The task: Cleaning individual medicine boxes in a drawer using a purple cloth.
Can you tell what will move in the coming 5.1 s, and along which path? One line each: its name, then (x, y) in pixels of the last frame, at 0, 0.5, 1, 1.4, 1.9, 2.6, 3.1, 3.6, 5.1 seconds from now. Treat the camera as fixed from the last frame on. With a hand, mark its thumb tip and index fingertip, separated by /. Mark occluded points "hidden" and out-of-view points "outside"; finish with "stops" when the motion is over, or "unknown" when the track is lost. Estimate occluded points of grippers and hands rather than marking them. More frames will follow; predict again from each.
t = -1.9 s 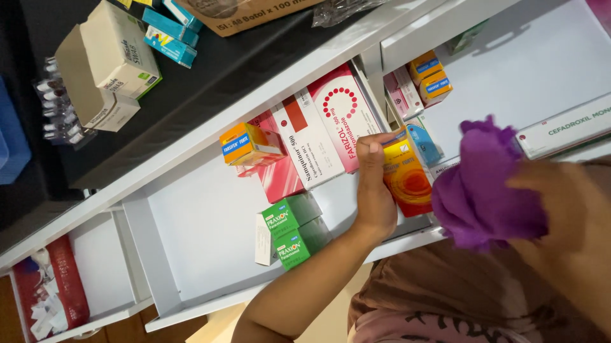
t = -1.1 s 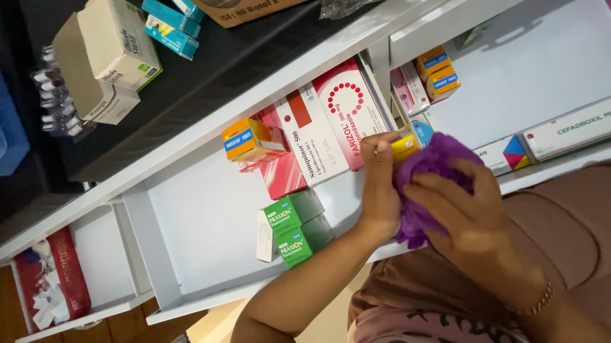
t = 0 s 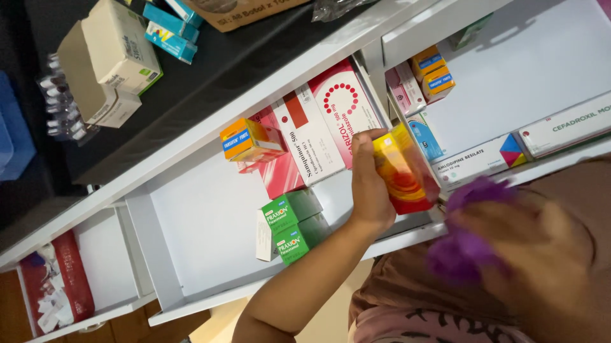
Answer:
purple microfiber cloth: (468, 229) (446, 232) (469, 254) (446, 215) (449, 241) (450, 228) (438, 214) (416, 218) (416, 203)
orange Farsifen Forte box: (405, 171) (404, 174) (402, 181) (427, 184) (448, 175) (457, 167) (431, 157) (419, 153) (459, 87)
left hand: (364, 141)/(387, 136) (354, 140)/(389, 139) (357, 140)/(392, 141) (397, 179)/(414, 166) (451, 194)/(394, 156) (428, 198)/(431, 140) (405, 196)/(410, 136) (380, 190)/(367, 135) (442, 194)/(433, 143)
right hand: (472, 256)/(457, 216) (438, 258)/(422, 235) (481, 301)/(468, 245) (446, 233)/(447, 198) (449, 259)/(434, 226) (444, 227)/(450, 200) (440, 217)/(439, 187) (410, 222)/(416, 191) (470, 139)/(491, 86)

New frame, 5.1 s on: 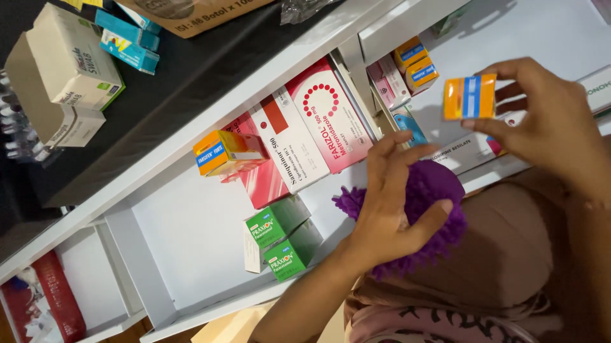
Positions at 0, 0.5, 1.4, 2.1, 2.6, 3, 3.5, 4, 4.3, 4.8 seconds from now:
purple microfiber cloth: (418, 214) (419, 216) (418, 212) (417, 215) (416, 228) (413, 251) (402, 240) (429, 234) (545, 252) (503, 251)
orange Farsifen Forte box: (470, 98) (448, 90) (432, 93) (434, 93) (439, 98) stops
orange Farsifen Forte box: (225, 153) (225, 153) (225, 153) (225, 153) (225, 153) (225, 153) (225, 153) (248, 174) (422, 230) (442, 188)
left hand: (446, 204)/(435, 148) (436, 194)/(435, 166) (439, 196)/(441, 172) (438, 194)/(442, 173) (422, 192)/(423, 176) (301, 240)/(279, 224) (260, 189)/(181, 177) (265, 193)/(199, 164) (435, 272)/(399, 235) (445, 217)/(424, 184)
right hand: (471, 134)/(492, 76) (438, 118)/(461, 77) (416, 111)/(449, 92) (417, 111)/(450, 93) (420, 111)/(455, 86) (456, 138)/(470, 92) (400, 281)/(380, 243) (465, 233)/(454, 192) (516, 210)/(577, 157) (462, 222)/(452, 198)

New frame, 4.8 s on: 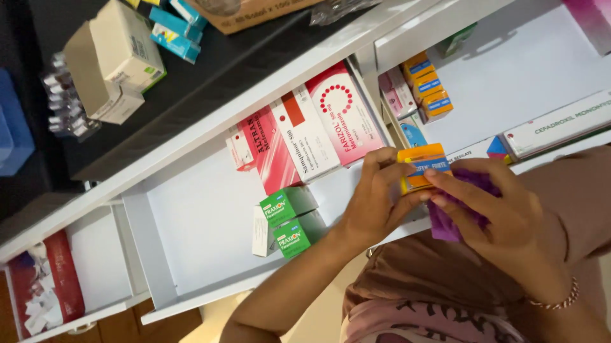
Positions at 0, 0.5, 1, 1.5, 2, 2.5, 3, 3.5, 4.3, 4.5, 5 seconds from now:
purple microfiber cloth: (463, 202) (445, 200) (449, 197) (446, 203) (449, 217) (460, 211) (458, 214) (487, 162) (490, 185) (425, 192) (428, 185)
orange Farsifen Forte box: (424, 169) (413, 176) (414, 179) (420, 184) (421, 191) (422, 195) (417, 205) (422, 184) (414, 176) (390, 170) (394, 169)
left hand: (426, 195)/(408, 164) (423, 200)/(407, 174) (424, 205)/(403, 180) (424, 213)/(402, 184) (426, 216)/(419, 185) (418, 213)/(418, 192) (423, 215)/(412, 198) (419, 205)/(418, 189) (412, 195)/(403, 178) (403, 189)/(395, 173) (398, 190)/(385, 172)
right hand: (441, 201)/(431, 176) (441, 214)/(419, 188) (443, 220)/(424, 201) (449, 219)/(429, 196) (460, 222)/(431, 199) (459, 219)/(438, 219) (471, 216)/(444, 215) (514, 200)/(517, 99) (481, 217)/(529, 156) (416, 228)/(415, 187) (416, 226)/(415, 182)

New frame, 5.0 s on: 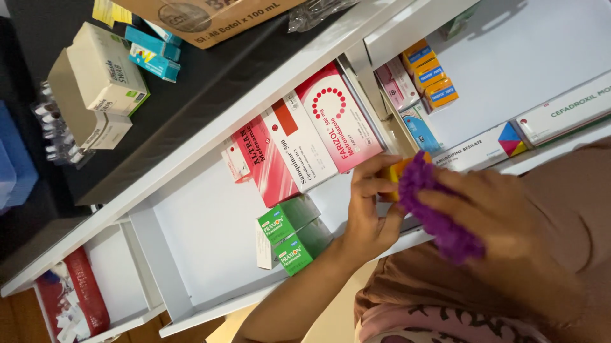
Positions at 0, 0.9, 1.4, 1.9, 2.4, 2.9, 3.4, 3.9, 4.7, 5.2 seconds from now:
purple microfiber cloth: (437, 208) (432, 223) (432, 215) (434, 209) (441, 196) (441, 206) (442, 224) (444, 229) (456, 192) (448, 201)
orange Farsifen Forte box: (399, 178) (373, 179) (385, 196) (389, 213) (396, 215) (392, 208) (393, 200) (396, 197) (392, 224) (395, 167)
left hand: (405, 200)/(389, 184) (339, 171)/(352, 151) (353, 169)/(374, 160) (363, 174)/(390, 159) (369, 171)/(389, 163) (365, 172)/(384, 166) (360, 170)/(379, 163) (364, 171)/(383, 162) (368, 161)/(390, 161) (372, 161)/(388, 161)
right hand: (427, 240)/(422, 194) (420, 257)/(400, 227) (405, 242)/(397, 207) (409, 231)/(403, 203) (411, 218)/(407, 188) (410, 220)/(408, 204) (416, 248)/(405, 233) (423, 264)/(412, 245) (409, 201)/(392, 174) (401, 211)/(389, 194)

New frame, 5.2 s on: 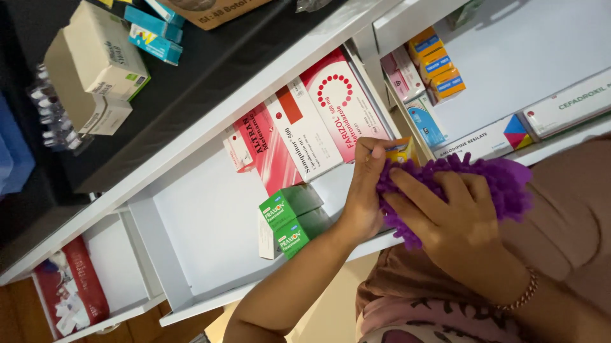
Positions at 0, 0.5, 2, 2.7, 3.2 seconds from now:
purple microfiber cloth: (453, 192) (493, 225) (451, 225) (464, 221) (529, 234)
orange Farsifen Forte box: (400, 157) (399, 183) (388, 210) (409, 186) (435, 186)
left hand: (377, 151)/(392, 151) (417, 181)/(391, 151) (373, 217)/(396, 137) (394, 186)/(400, 134) (432, 234)/(418, 161)
right hand: (405, 203)/(392, 185) (490, 255)/(465, 213) (444, 259)/(429, 218) (437, 243)/(442, 181) (477, 232)/(508, 203)

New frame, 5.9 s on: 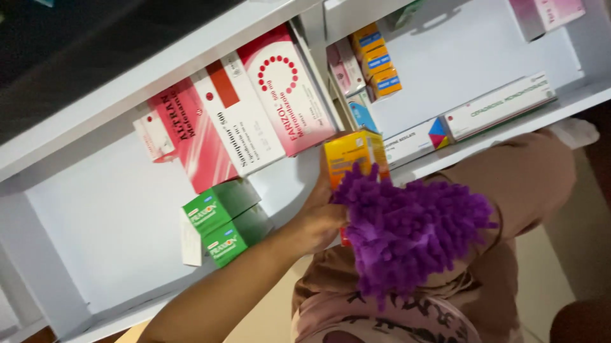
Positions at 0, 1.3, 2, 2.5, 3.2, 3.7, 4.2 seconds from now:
purple microfiber cloth: (411, 227) (378, 276) (419, 213) (402, 233) (402, 173) (378, 193) (353, 168)
orange Farsifen Forte box: (355, 171) (333, 177) (363, 221) (345, 192) (328, 199) (308, 186) (295, 187)
left hand: (357, 218)/(354, 151) (310, 161)/(340, 155) (363, 208)/(380, 157) (326, 177)/(341, 137) (316, 200)/(312, 136) (302, 178)/(294, 128) (313, 206)/(267, 148)
right hand: (473, 330)/(513, 257) (366, 285)/(355, 244) (393, 203)/(411, 184) (372, 214)/(387, 195) (373, 147)/(385, 135) (382, 240)/(389, 127) (369, 167)/(349, 135)

